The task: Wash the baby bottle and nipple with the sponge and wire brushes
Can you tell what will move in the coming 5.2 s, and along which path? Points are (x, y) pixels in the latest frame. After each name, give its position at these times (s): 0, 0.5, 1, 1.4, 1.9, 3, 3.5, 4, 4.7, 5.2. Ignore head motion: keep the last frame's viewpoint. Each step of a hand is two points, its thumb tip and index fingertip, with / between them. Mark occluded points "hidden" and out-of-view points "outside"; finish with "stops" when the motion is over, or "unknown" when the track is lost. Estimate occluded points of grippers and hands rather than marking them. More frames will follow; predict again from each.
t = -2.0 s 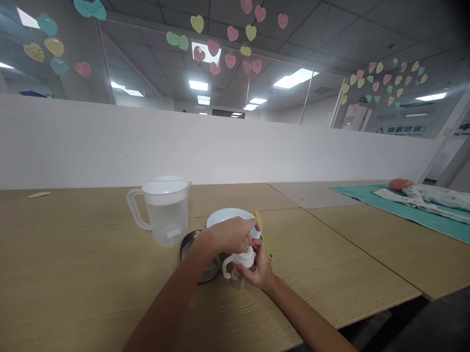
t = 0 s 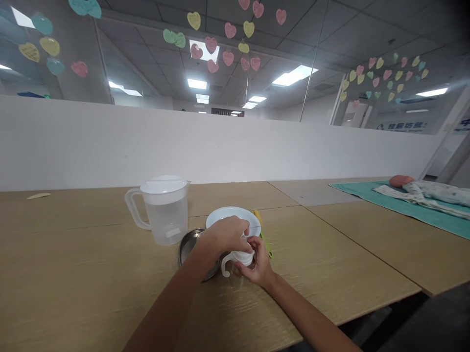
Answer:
clear bottle cap: hidden hidden hidden (207, 252) (204, 242) (238, 227) (241, 223) (249, 237) (244, 240) (243, 240)
left hand: (250, 253)/(248, 241) (245, 250)/(253, 239) (243, 249)/(255, 243) (237, 248)/(249, 221) (203, 235)/(209, 225) (235, 230)/(233, 228) (235, 225)/(236, 222) (246, 236)/(247, 237) (239, 243)/(242, 236) (240, 245)/(242, 234)
right hand: (236, 265)/(247, 242) (237, 264)/(247, 241) (236, 265)/(246, 243) (236, 266)/(246, 242) (237, 264)/(245, 242) (235, 260)/(247, 230) (235, 261)/(247, 228) (235, 262)/(247, 229) (236, 258)/(239, 239) (236, 256)/(239, 245)

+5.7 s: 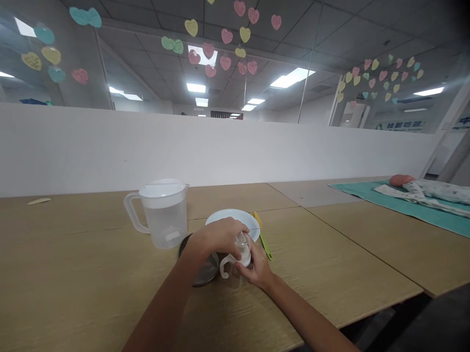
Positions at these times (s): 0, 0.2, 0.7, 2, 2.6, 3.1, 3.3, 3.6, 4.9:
white screw collar ring: (245, 253) (245, 253) (246, 255) (244, 248) (244, 252) (244, 251) (245, 251) (249, 247) (243, 242)
left hand: (240, 259)/(250, 238) (240, 256)/(252, 234) (240, 254)/(252, 241) (240, 228)/(240, 236) (239, 247)/(240, 250) (238, 247)/(238, 249) (237, 243)/(238, 249) (252, 233)/(247, 240) (250, 224)/(235, 235)
right hand: (235, 264)/(242, 232) (235, 263)/(243, 230) (237, 262)/(245, 230) (236, 261)/(244, 230) (235, 263)/(243, 233) (235, 263)/(242, 235) (236, 263)/(243, 236) (241, 254)/(246, 237) (235, 259)/(243, 233)

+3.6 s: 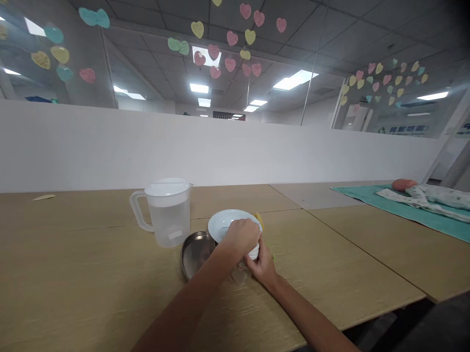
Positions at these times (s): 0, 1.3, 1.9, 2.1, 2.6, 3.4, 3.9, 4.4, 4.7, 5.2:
clear baby bottle with white handles: (241, 271) (240, 268) (239, 266) (240, 266) (237, 261) stops
white screw collar ring: (253, 247) (246, 243) (241, 212) (241, 207) (240, 208) (245, 219) (243, 206) (220, 186) (223, 190) (226, 192)
silicone nipple: hidden (247, 237) (239, 206) (239, 202) (239, 203) (244, 213) (242, 201) (216, 183) (220, 186) (223, 188)
thin bottle straw with white tip: hidden hidden (243, 234) (243, 229) (241, 227) hidden hidden (254, 213) (259, 212) hidden
left hand: (255, 234)/(250, 241) (254, 225)/(238, 236) (239, 199)/(231, 209) (238, 194)/(233, 201) (238, 196)/(233, 200) (243, 206)/(240, 211) (236, 195)/(232, 199) (211, 178)/(208, 180) (217, 181)/(215, 184) (220, 183)/(217, 185)
right hand: (244, 255)/(249, 238) (238, 259)/(246, 234) (239, 259)/(245, 245) (240, 260)/(245, 245) (237, 262)/(241, 244) (248, 253)/(240, 233) (258, 245)/(252, 225) (264, 236)/(256, 223) (257, 235)/(250, 226) (253, 237)/(242, 234)

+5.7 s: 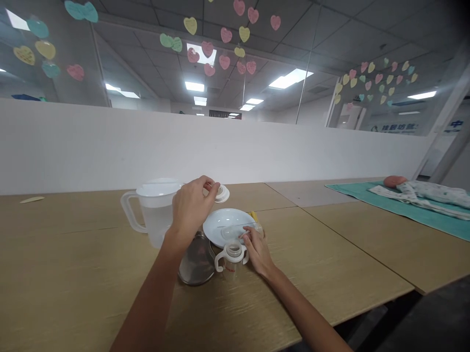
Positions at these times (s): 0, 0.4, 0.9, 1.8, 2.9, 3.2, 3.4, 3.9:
white screw collar ring: (222, 195) (223, 197) (227, 202) (228, 206) (228, 209) stops
silicone nipple: (219, 190) (220, 192) (224, 197) (227, 200) (227, 203) stops
left hand: (217, 185)/(215, 187) (219, 186)/(216, 189) (224, 190)/(220, 194) (227, 192)/(222, 197) (229, 194)/(224, 201) (231, 196)/(225, 201) stops
right hand: (245, 236)/(242, 230) (248, 235)/(239, 234) (248, 235)/(244, 238) (249, 236)/(246, 237) (250, 235)/(246, 230) (252, 234)/(248, 230) (255, 231)/(257, 222) (247, 235)/(245, 227)

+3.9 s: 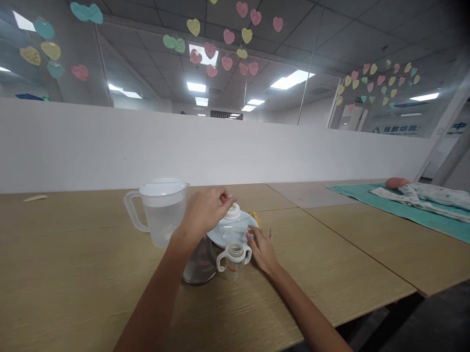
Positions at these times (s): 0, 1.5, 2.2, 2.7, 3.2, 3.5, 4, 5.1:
white screw collar ring: (232, 212) hidden (268, 228) (247, 235) (248, 238) (248, 238) (235, 235) (235, 235)
translucent lidded pitcher: (164, 212) (164, 212) (164, 212) (164, 212) (172, 210) (170, 212) (177, 206) (185, 202)
left hand: (234, 198)/(229, 203) (268, 245)/(272, 245) (235, 219)/(235, 219) (170, 179)/(167, 179) (194, 182)/(186, 188) (146, 184)/(133, 185) (196, 183)/(186, 170) (177, 173)/(167, 163)
right hand: (249, 235)/(247, 228) (258, 245)/(258, 236) (258, 229)/(271, 221) (243, 236)/(247, 231) (242, 236)/(247, 236) stops

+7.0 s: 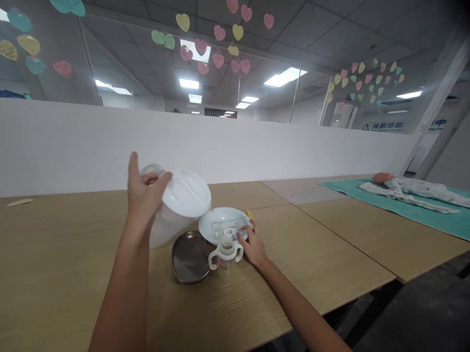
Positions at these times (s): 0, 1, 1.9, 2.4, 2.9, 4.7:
thin bottle straw with white tip: hidden hidden hidden hidden (229, 198) (205, 192)
yellow sponge brush with green handle: (250, 216) (250, 216) (252, 222) (259, 218) (249, 210) (235, 225)
right hand: (239, 233)/(240, 231) (239, 233)/(241, 228) (254, 237)/(254, 227) (260, 228)/(265, 218) (259, 228)/(255, 219) (253, 237)/(246, 234)

